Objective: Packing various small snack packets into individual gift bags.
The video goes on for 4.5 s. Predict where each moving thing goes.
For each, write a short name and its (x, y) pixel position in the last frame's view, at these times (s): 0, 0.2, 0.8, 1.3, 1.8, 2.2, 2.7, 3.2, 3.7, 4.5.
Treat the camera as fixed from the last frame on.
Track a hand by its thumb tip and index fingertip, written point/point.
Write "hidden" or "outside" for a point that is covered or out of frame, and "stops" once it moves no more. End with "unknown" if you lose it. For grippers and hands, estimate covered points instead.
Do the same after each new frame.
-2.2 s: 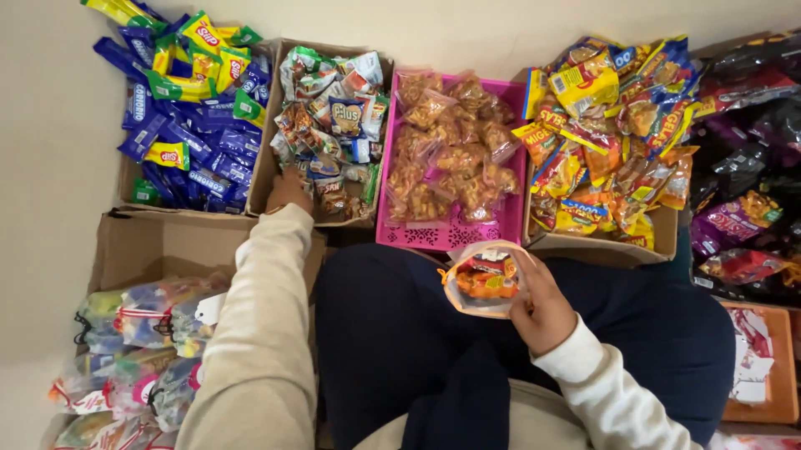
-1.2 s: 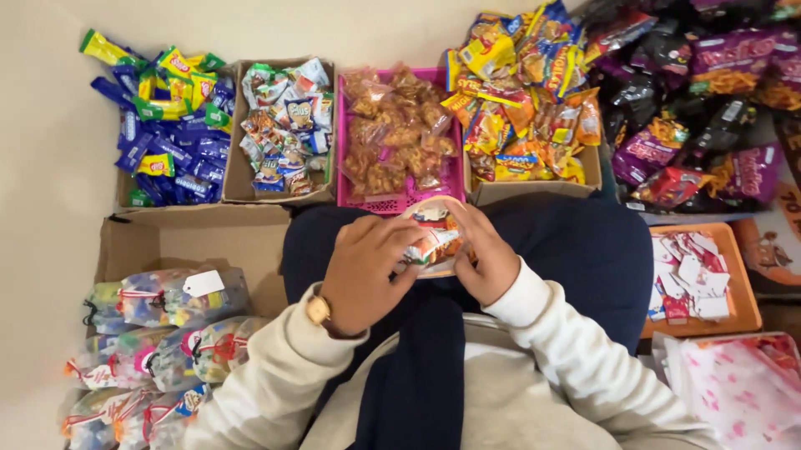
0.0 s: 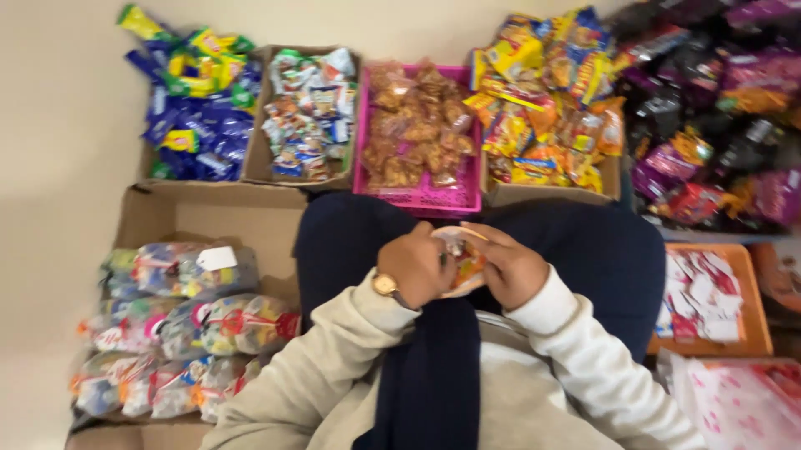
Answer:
translucent gift bag with orange drawstring: (459, 261) (452, 259) (433, 220) (421, 196) (408, 199) (399, 192) (347, 257) (360, 282) (373, 274) (365, 275)
small white, green and orange snack packet: (456, 252) (449, 252) (436, 209) (421, 182) (409, 184) (399, 180) hidden hidden hidden hidden
blue wrapped snack bar: hidden hidden hidden hidden (222, 160) (215, 165) (310, 248) (372, 275) (385, 248) (388, 258)
left hand: (447, 254)/(454, 234) (441, 252)/(452, 227) (300, 197)/(284, 174) (233, 196)/(222, 175) (225, 184)/(216, 163) (218, 178)/(200, 155) (291, 255)/(301, 234) (363, 263)/(370, 254) (385, 306)/(378, 261) (363, 298)/(352, 292)
right hand: (488, 256)/(464, 236) (486, 255)/(464, 226) (465, 218)/(454, 171) (453, 206)/(439, 161) (438, 209)/(426, 168) (431, 207)/(420, 158) (370, 272)/(360, 207) (378, 285)/(361, 236) (387, 265)/(377, 229) (390, 266)/(400, 259)

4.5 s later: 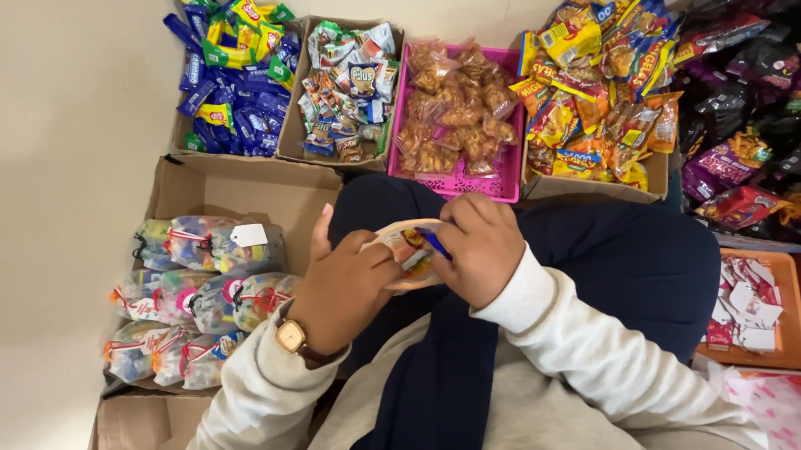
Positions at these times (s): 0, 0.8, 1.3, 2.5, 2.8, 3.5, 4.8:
translucent gift bag with orange drawstring: (407, 255) (399, 243) (391, 243) (418, 252) (443, 266) (489, 261) (534, 274)
left hand: (404, 278)/(393, 271) (353, 257)/(355, 250) (333, 244)/(328, 208) (405, 270)/(401, 245) (406, 262)/(410, 257) (449, 262)/(456, 251) (497, 278)/(503, 267)
right hand: (433, 248)/(444, 241) (464, 225)/(457, 198) (444, 238)/(437, 207) (452, 243)/(445, 231) (490, 258)/(487, 256) (751, 270)/(756, 259) (635, 298)/(640, 299)

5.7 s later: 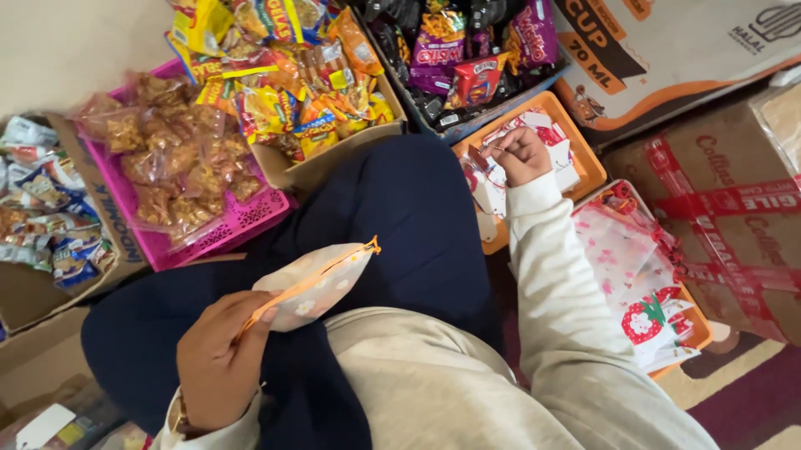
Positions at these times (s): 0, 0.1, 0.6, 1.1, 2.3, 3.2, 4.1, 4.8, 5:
translucent gift bag with orange drawstring: (310, 286) (310, 287) (278, 301) (280, 302) (317, 265) (292, 306) (281, 313) (284, 309) (280, 306)
small red gift tag: (478, 159) (477, 167) (358, 243) (353, 256) hidden hidden hidden hidden hidden
left hand: (270, 318)/(272, 299) (270, 320)/(271, 300) (243, 333)/(244, 313) (232, 328)/(237, 319) (228, 329)/(229, 338) (256, 322)/(287, 321) (246, 291)/(258, 258) (299, 301)/(274, 242) (287, 298)/(279, 259)
right hand: (497, 153)/(508, 147) (488, 149)/(502, 138) (390, 242)/(355, 196) (350, 248)/(347, 241) (406, 173)/(403, 170) (322, 264)/(307, 229) (301, 312)/(303, 310) (279, 308)/(278, 300) (276, 311)/(270, 307)

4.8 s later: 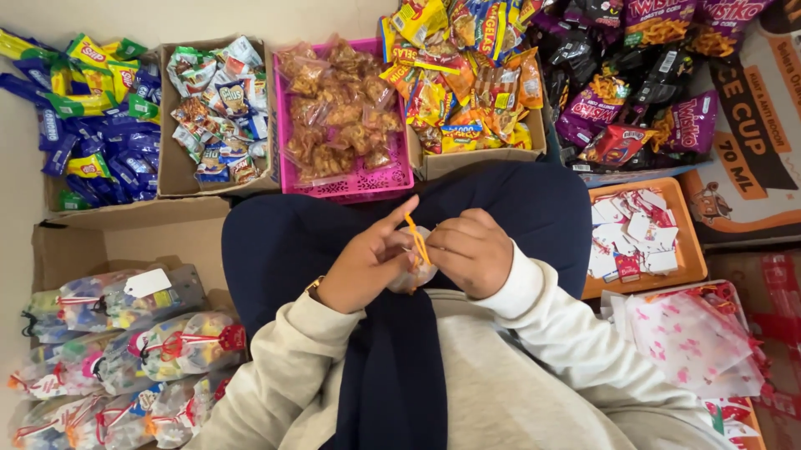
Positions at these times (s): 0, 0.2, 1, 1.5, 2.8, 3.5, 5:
translucent gift bag with orange drawstring: (411, 260) (411, 255) (404, 250) (413, 250) (405, 249) (350, 261) (173, 300)
small red gift tag: hidden hidden hidden hidden (410, 264) (370, 264) hidden
left hand: (414, 260)/(413, 201) (409, 253)/(416, 217) (351, 213)/(360, 197) (409, 268)/(412, 265) (400, 257)/(403, 225) (344, 259)/(342, 243) (238, 273)/(234, 270)
right hand: (421, 255)/(419, 248) (422, 255)/(414, 251) (434, 265)/(424, 264) (418, 238)/(413, 221) (417, 282)/(420, 207) (451, 268)/(436, 205) (466, 236)/(448, 219)

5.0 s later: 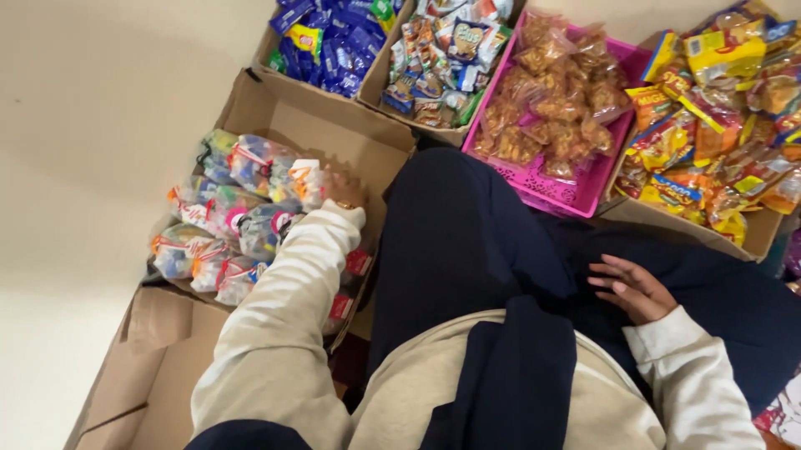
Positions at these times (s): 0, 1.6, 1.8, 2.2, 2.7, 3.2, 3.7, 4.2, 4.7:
translucent gift bag with orange drawstring: (307, 184) hidden hidden hidden hidden (344, 192) stops
translucent pink-patterned gift bag with red drawstring: outside outside outside outside outside outside (727, 293) (675, 291) (692, 300)
left hand: (364, 190)/(360, 185) (397, 115)/(394, 112) (396, 111)/(397, 106) (390, 124)/(394, 118) (398, 116)/(391, 115) (577, 226)/(581, 182) (651, 275)/(644, 277) (593, 220)/(600, 215) (682, 327)/(679, 319)
right hand: (619, 286)/(605, 257) outside outside outside outside outside (720, 324)/(736, 319) (732, 332)/(717, 292) (608, 307)/(614, 288)

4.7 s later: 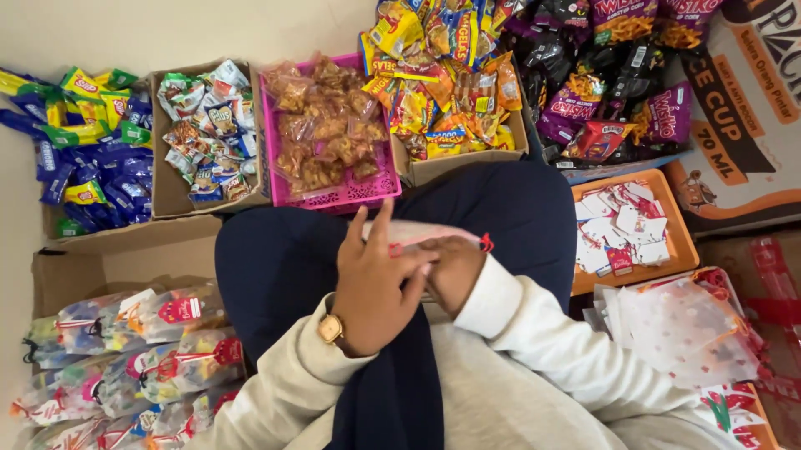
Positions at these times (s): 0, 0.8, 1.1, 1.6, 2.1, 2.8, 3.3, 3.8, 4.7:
translucent pink-patterned gift bag with red drawstring: (425, 240) (421, 260) (410, 253) (400, 231) (410, 226) (402, 252) (379, 256) (356, 253) (392, 263)
red Superman snack packet: (596, 140) (596, 140) (596, 140) (581, 155) (597, 127) (392, 237) (384, 261) (385, 255) (399, 255)
left hand: (426, 264)/(425, 259) (388, 273)/(410, 233) (382, 260)/(402, 215) (388, 244)/(386, 195) (391, 243)/(395, 190) (375, 268)/(383, 207) (361, 283)/(374, 231) (373, 283)/(378, 229) (371, 286)/(390, 242)
right hand: (413, 274)/(414, 257) (459, 253)/(443, 241) (587, 147)/(586, 116) (595, 171)/(601, 152) (628, 131)/(633, 123) (435, 238)/(418, 226) (418, 253)/(408, 261) (410, 259)/(392, 250) (426, 258)/(413, 250)

